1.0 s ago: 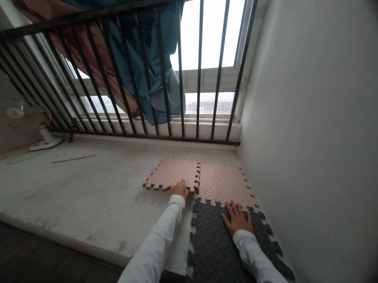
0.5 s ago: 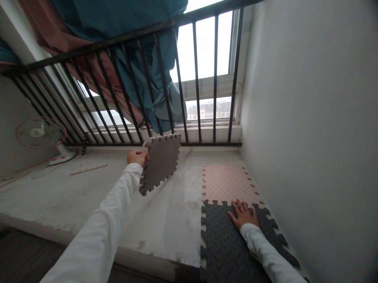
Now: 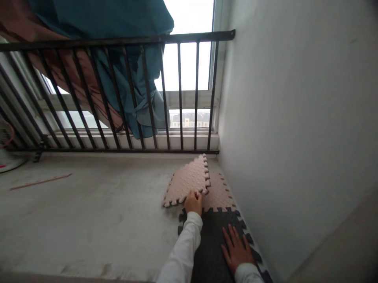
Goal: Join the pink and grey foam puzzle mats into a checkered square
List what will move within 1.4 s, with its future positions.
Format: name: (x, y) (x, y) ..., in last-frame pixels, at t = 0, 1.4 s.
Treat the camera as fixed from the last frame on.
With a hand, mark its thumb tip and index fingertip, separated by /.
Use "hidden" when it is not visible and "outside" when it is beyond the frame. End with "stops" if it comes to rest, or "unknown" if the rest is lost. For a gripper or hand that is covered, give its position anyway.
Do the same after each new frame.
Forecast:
pink foam puzzle mat: (188, 181) (208, 186)
left hand: (197, 193)/(197, 194) (191, 188)/(187, 189)

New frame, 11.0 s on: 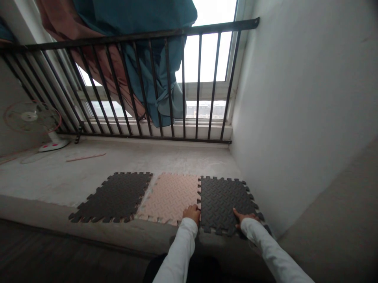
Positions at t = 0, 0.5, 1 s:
left hand: (198, 217)/(202, 214) (200, 218)/(203, 207) (203, 204)/(201, 196)

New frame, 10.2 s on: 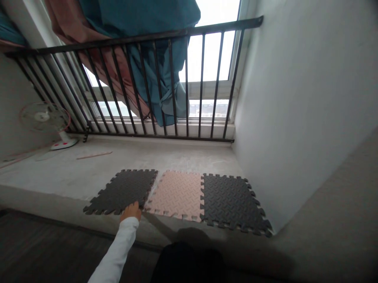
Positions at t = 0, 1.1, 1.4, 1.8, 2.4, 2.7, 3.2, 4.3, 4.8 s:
grey foam puzzle mat: (125, 191) (225, 191) (225, 190) (225, 191) (219, 168) (220, 163) (221, 163) (219, 160) (219, 160)
left hand: (137, 208)/(138, 208) (193, 214)/(183, 200) (193, 215)/(183, 201) (192, 217)/(183, 203) (191, 217)/(183, 204) (190, 217)/(183, 204) (190, 218)/(183, 203) (195, 218)/(184, 202) (189, 217)/(185, 206)

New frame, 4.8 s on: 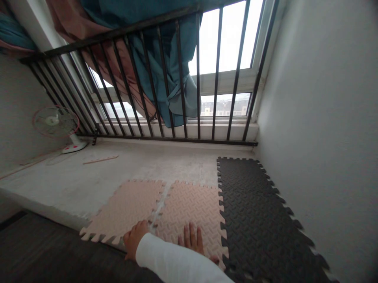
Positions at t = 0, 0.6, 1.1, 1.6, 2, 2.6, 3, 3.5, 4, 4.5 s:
pink foam puzzle mat: (127, 209) (128, 209) (161, 173) (197, 171) (199, 170) stops
left hand: (205, 251)/(199, 233) (210, 257)/(200, 228) (207, 250)/(200, 231) (215, 255)/(200, 228) (213, 256)/(200, 228) (217, 257)/(200, 228) (215, 257)/(200, 229) (214, 256)/(200, 227) (213, 257)/(200, 227) (211, 257)/(200, 227)
right hand: (123, 260)/(128, 234) (133, 237)/(135, 217) (172, 189)/(170, 180) (212, 185)/(211, 174) (215, 184)/(212, 179) (214, 185)/(214, 178) (207, 189)/(209, 181) (198, 186)/(200, 185) (196, 192)/(201, 185) (190, 187)/(197, 180)

